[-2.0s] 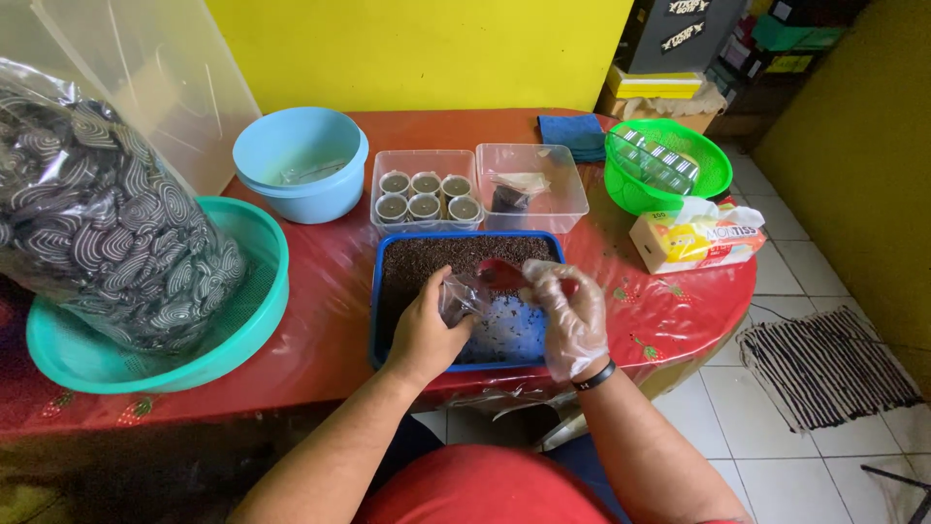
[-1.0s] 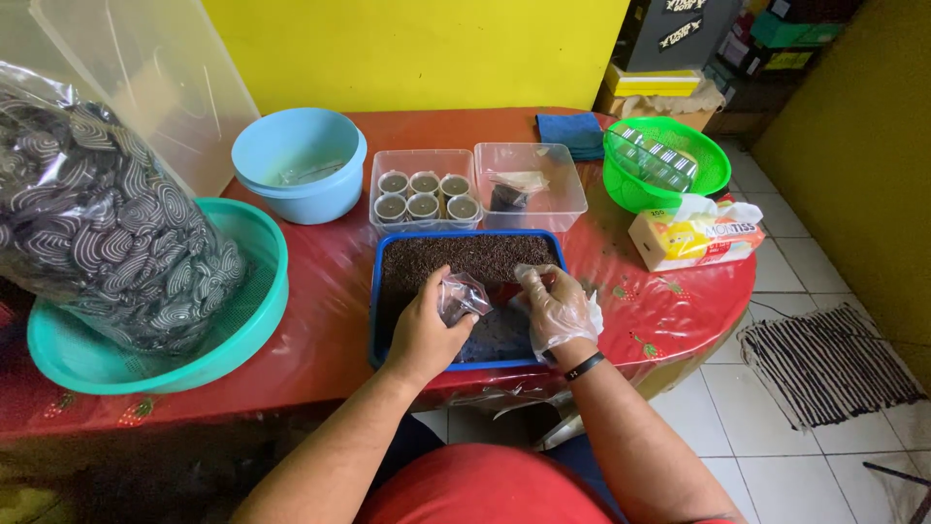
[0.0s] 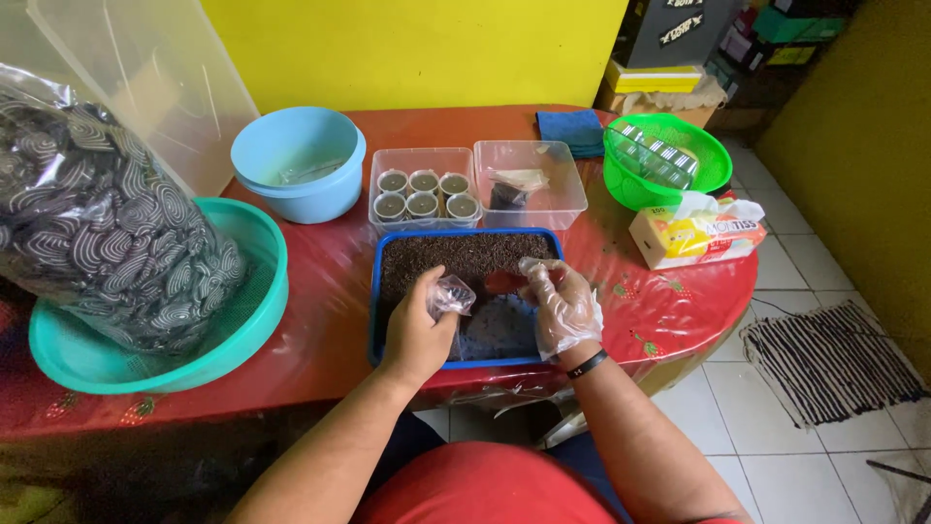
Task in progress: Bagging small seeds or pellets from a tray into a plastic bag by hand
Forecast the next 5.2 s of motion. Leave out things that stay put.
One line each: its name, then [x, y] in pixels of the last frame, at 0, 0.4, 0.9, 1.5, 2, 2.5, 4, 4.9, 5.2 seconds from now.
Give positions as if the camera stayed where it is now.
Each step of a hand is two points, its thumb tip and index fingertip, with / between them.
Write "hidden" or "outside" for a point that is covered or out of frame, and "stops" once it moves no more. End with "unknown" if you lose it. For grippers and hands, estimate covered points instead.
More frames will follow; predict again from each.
small clear plastic bag: [451, 301] [416, 305] [428, 301] [432, 294] stops
red plastic spoon: [516, 281] [500, 305] [488, 312] [490, 308] [501, 294] [465, 266] [485, 260] [488, 291] [477, 270]
left hand: [452, 308]/[439, 267] [421, 303]/[402, 266] [435, 311]/[414, 265] [432, 303]/[415, 263] [439, 306]/[416, 261] [447, 311]/[422, 262] stops
right hand: [529, 267]/[523, 276] [519, 274]/[509, 285] [493, 297]/[490, 299] [486, 305]/[487, 301] [505, 287]/[503, 285] [487, 267]/[479, 265] [500, 260]/[502, 262] [487, 282]/[487, 283] [494, 269]/[489, 271]

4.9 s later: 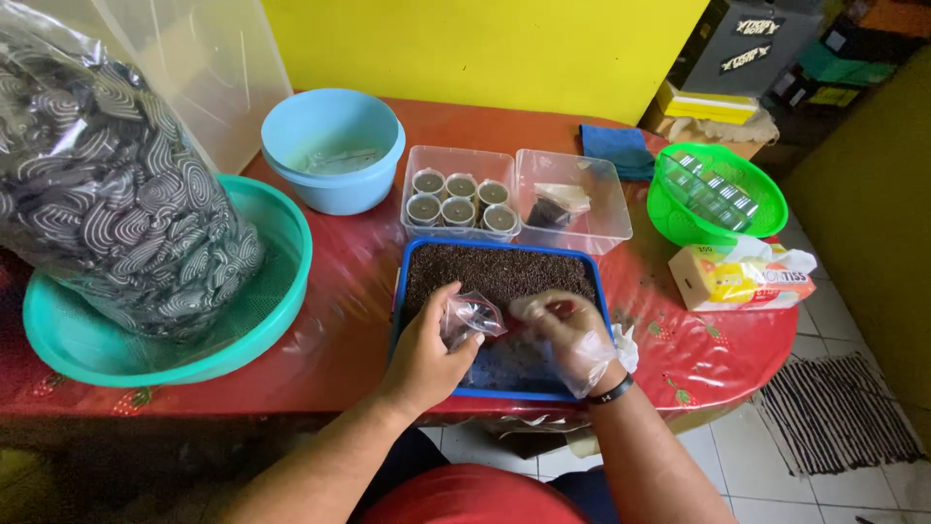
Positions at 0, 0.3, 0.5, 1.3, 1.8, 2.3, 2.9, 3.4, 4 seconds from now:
red plastic spoon: [524, 320] [522, 302] [542, 292] [530, 309] [539, 293] [526, 323] [541, 294] [532, 316] [537, 308]
right hand: [524, 311]/[524, 311] [541, 304]/[534, 304] [560, 286]/[556, 293] [531, 294]/[528, 298] [558, 282]/[545, 298] [526, 304]/[523, 310] [563, 288]/[548, 293] [546, 288]/[534, 302] [548, 287]/[535, 300]

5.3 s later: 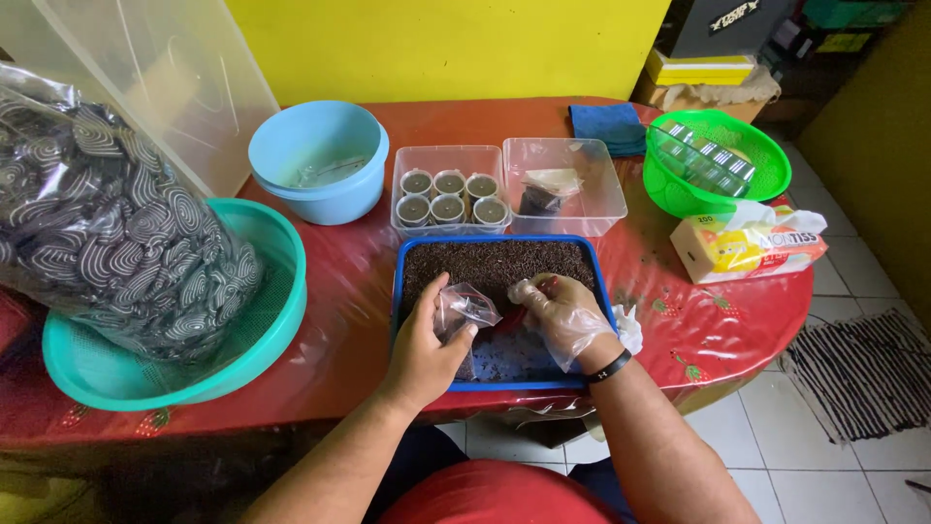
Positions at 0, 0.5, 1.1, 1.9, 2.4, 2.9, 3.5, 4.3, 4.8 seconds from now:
red plastic spoon: [521, 310] [534, 276] [528, 274] [503, 311] [496, 313] [509, 365] [528, 360] [544, 317] [531, 311]
left hand: [470, 327]/[444, 273] [473, 328]/[447, 272] [476, 331]/[447, 270] [475, 329]/[446, 270] [478, 327]/[445, 272] [471, 328]/[447, 273] [468, 327]/[448, 269] [449, 318]/[447, 320] [473, 329]/[454, 291]
right hand: [517, 288]/[515, 302] [565, 258]/[554, 271] [549, 270]/[539, 274] [521, 329]/[518, 325] [514, 319]/[499, 330] [521, 374]/[511, 371] [534, 363]/[530, 361] [547, 303]/[541, 307] [527, 303]/[521, 303]

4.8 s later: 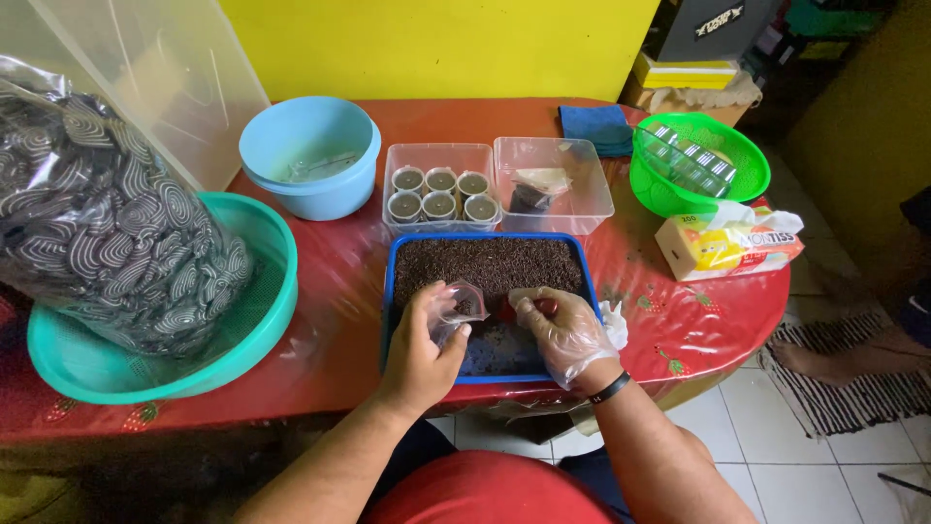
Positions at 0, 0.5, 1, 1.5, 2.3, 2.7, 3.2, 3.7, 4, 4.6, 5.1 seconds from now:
red plastic spoon: [519, 307] [533, 281] [532, 275] [508, 310] [509, 265] [514, 315] [524, 288] [531, 275] [513, 308] [502, 275] [511, 304]
left hand: [463, 325]/[444, 287] [462, 326]/[433, 275] [460, 327]/[434, 273] [452, 315]/[451, 315] [453, 320]/[445, 289] [454, 314]/[448, 314] [455, 313]/[454, 308] [455, 317]/[456, 313] stops
right hand: [515, 299]/[509, 300] [554, 273]/[541, 275] [554, 273]/[543, 285] [517, 304]/[507, 301] [540, 275]/[527, 287] [525, 305]/[516, 314] [543, 278]/[532, 286] [547, 274]/[534, 278] [521, 297]/[511, 300] [529, 291]/[527, 278] [519, 295]/[507, 295]

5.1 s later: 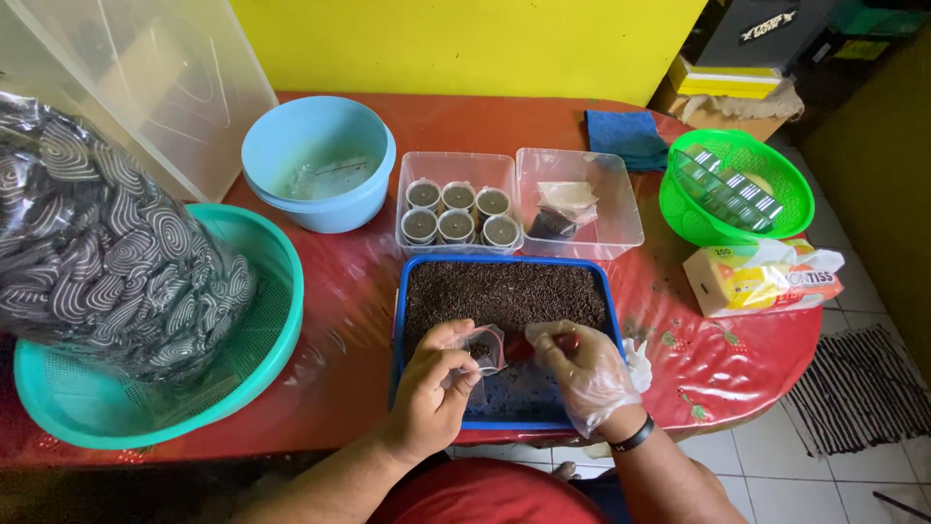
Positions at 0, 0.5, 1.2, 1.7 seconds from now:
red plastic spoon: [532, 346] [538, 331] [530, 354] [540, 329]
right hand: [542, 338]/[528, 334] [569, 346]/[554, 351] [534, 343]/[521, 340] [569, 341]/[554, 352]

